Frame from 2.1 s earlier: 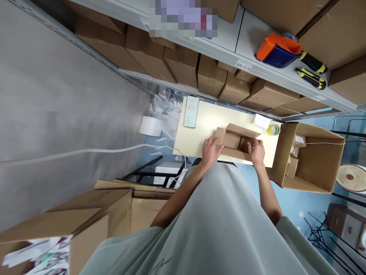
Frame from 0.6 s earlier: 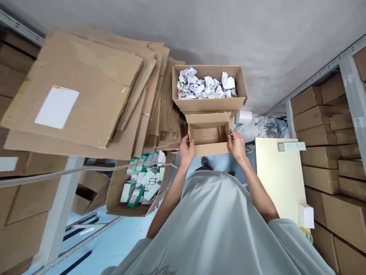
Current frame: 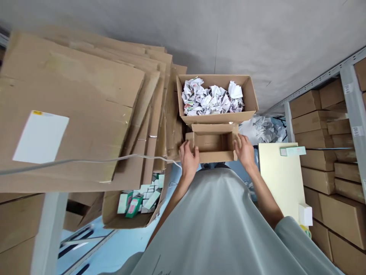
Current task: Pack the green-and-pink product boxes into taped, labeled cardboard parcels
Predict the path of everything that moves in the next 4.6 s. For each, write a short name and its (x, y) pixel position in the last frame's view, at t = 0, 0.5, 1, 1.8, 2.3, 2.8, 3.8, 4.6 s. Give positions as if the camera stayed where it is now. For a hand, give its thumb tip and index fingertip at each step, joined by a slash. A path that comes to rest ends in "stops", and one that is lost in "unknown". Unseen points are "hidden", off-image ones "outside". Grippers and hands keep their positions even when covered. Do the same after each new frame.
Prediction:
small crumpled paper wad: hidden (219, 106) (219, 106) (215, 143) stops
crumpled paper wad with colored print: hidden hidden hidden hidden (188, 106) (214, 124) (207, 140) hidden
crumpled white paper wad: hidden hidden hidden hidden hidden hidden (203, 101) (218, 129)
left hand: (196, 148)/(191, 140) (204, 118)/(202, 110) (207, 114)/(208, 110) (190, 124)/(193, 120) (182, 112)/(180, 103) (188, 123)/(188, 115) (203, 103)/(203, 98) (215, 129)/(216, 126)
right hand: (236, 140)/(235, 134) (217, 110)/(213, 105) (218, 108)/(215, 108) (220, 134)/(218, 135) (189, 110)/(185, 104) (215, 128)/(213, 119) (204, 102)/(204, 99) (222, 128)/(220, 129)

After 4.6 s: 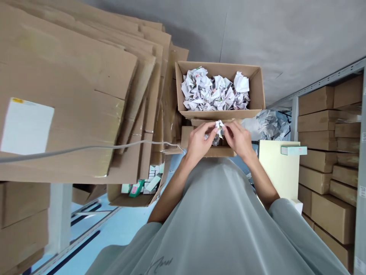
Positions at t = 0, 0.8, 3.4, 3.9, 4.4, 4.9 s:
small brown cardboard shipping box: (210, 147) (213, 142) (275, 181) stops
green-and-pink product box: (294, 150) (294, 150) (294, 150) (294, 150) (293, 151) (302, 158)
small crumpled paper wad: (216, 141) (216, 145) (273, 183) (276, 187) stops
crumpled paper wad with colored print: hidden (207, 141) (268, 174) stops
crumpled white paper wad: (219, 128) (216, 136) (263, 181) (273, 179) (275, 188) (275, 188)
left hand: (216, 129)/(217, 125) (195, 148)/(195, 137) (274, 175)/(272, 174) (293, 170)/(291, 171) (284, 156)/(286, 144) (292, 159)/(294, 152)
right hand: (224, 128)/(221, 128) (235, 146)/(234, 140) (276, 187)/(274, 183) (297, 186)/(294, 184) (298, 159)/(299, 155) (312, 164)/(315, 166)

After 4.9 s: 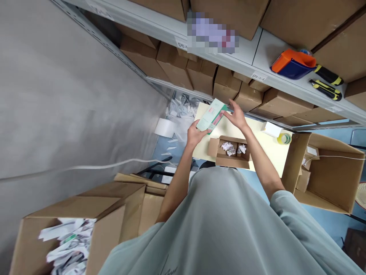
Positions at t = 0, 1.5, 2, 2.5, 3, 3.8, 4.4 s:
green-and-pink product box: (212, 116) (248, 146) (246, 144) (247, 145) (245, 150) (235, 150) (233, 149)
left hand: (209, 131)/(204, 122) (238, 160)/(235, 147) (240, 161)/(235, 147) (233, 158)/(233, 144) (231, 160)/(226, 140) (221, 153)/(227, 145) (214, 147)/(209, 141)
right hand: (221, 111)/(227, 100) (259, 137)/(254, 129) (258, 137)/(255, 128) (263, 147)/(259, 133) (261, 161)/(258, 143) (248, 156)/(245, 145) (255, 152)/(257, 148)

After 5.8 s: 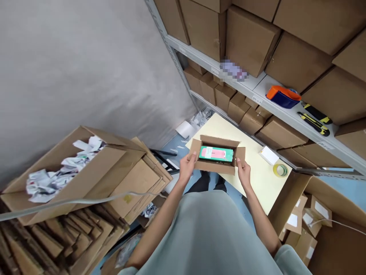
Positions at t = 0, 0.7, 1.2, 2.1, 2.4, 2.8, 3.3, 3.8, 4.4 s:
small brown cardboard shipping box: (217, 155) (118, 198) (112, 202) (122, 197) stops
green-and-pink product box: (217, 154) (115, 199) (98, 208) (81, 212) stops
large crumpled printed paper wad: hidden (25, 190) (25, 190) (25, 190) (25, 190) (36, 187) (2, 202) (64, 218) (112, 206)
left hand: (196, 152)/(195, 158) (87, 226)/(101, 225) (77, 230)/(91, 230) (13, 240)/(11, 234) (12, 207)/outside (47, 192)/(36, 185) (5, 207)/(6, 204) (53, 226)/(57, 213) (101, 212)/(106, 209)
right hand: (238, 158)/(235, 159) (140, 179)/(155, 177) (117, 185)/(136, 182) (75, 178)/(88, 167) (19, 193)/(35, 181) (32, 188)/(28, 185) outside (38, 222)/(60, 214) (108, 206)/(109, 205)

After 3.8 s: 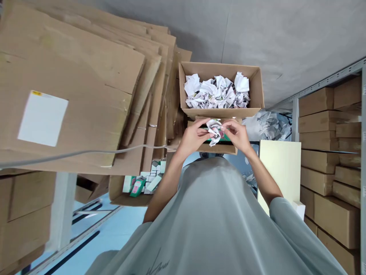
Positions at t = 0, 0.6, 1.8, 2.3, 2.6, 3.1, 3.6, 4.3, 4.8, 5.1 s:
small brown cardboard shipping box: (214, 141) (214, 141) (214, 141) (214, 141) (214, 141) (214, 141) (216, 136) (219, 138) (264, 170) (277, 184)
green-and-pink product box: (225, 137) (225, 137) (225, 137) (225, 137) (225, 137) (225, 137) (225, 137) (221, 141) (269, 174) (283, 187)
large crumpled printed paper wad: (214, 131) (207, 135) (210, 133) (210, 133) (210, 133) (210, 133) (210, 133) (212, 135) (263, 165) (280, 179)
folded white paper scrap: (242, 83) (242, 83) (237, 85) (243, 108) (227, 132) (222, 131) (222, 134) (228, 138) (274, 177) (286, 191)
left hand: (215, 134)/(210, 120) (204, 135)/(208, 136) (233, 90)/(236, 81) (240, 106)/(237, 103) (224, 133)/(221, 131) (216, 133)/(223, 133) (200, 135)/(199, 126) (197, 138)/(197, 137) (257, 159)/(252, 157) (276, 173)/(273, 171)
right hand: (221, 127)/(220, 129) (210, 136)/(208, 134) (239, 83)/(240, 81) (249, 107)/(244, 111) (230, 133)/(230, 135) (225, 139)/(221, 132) (230, 140)/(230, 134) (243, 147)/(242, 144) (280, 192)/(275, 188) (288, 205)/(282, 201)

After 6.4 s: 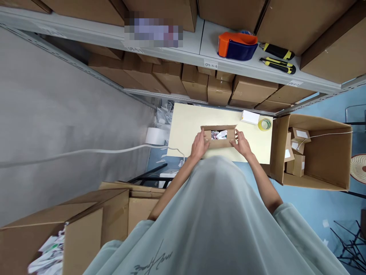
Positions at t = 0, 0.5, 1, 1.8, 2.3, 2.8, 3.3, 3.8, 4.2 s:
orange and blue tape dispenser: (238, 46) (238, 46) (238, 46) (238, 46) (238, 46) (238, 46) (238, 46) (234, 48) (235, 58)
left hand: (209, 141)/(204, 128) (208, 141)/(208, 132) (207, 138)/(208, 136) (211, 142)/(209, 137) (213, 147)/(209, 138) (213, 147)/(213, 137) (222, 102)/(220, 88) (225, 56)/(219, 41) (220, 66)/(213, 51)
right hand: (230, 141)/(234, 129) (228, 140)/(231, 129) (231, 134)/(230, 133) (224, 144)/(227, 134) (223, 147)/(226, 136) (226, 144)/(222, 137) (227, 118)/(228, 104) (231, 55)/(241, 46) (233, 72)/(237, 65)

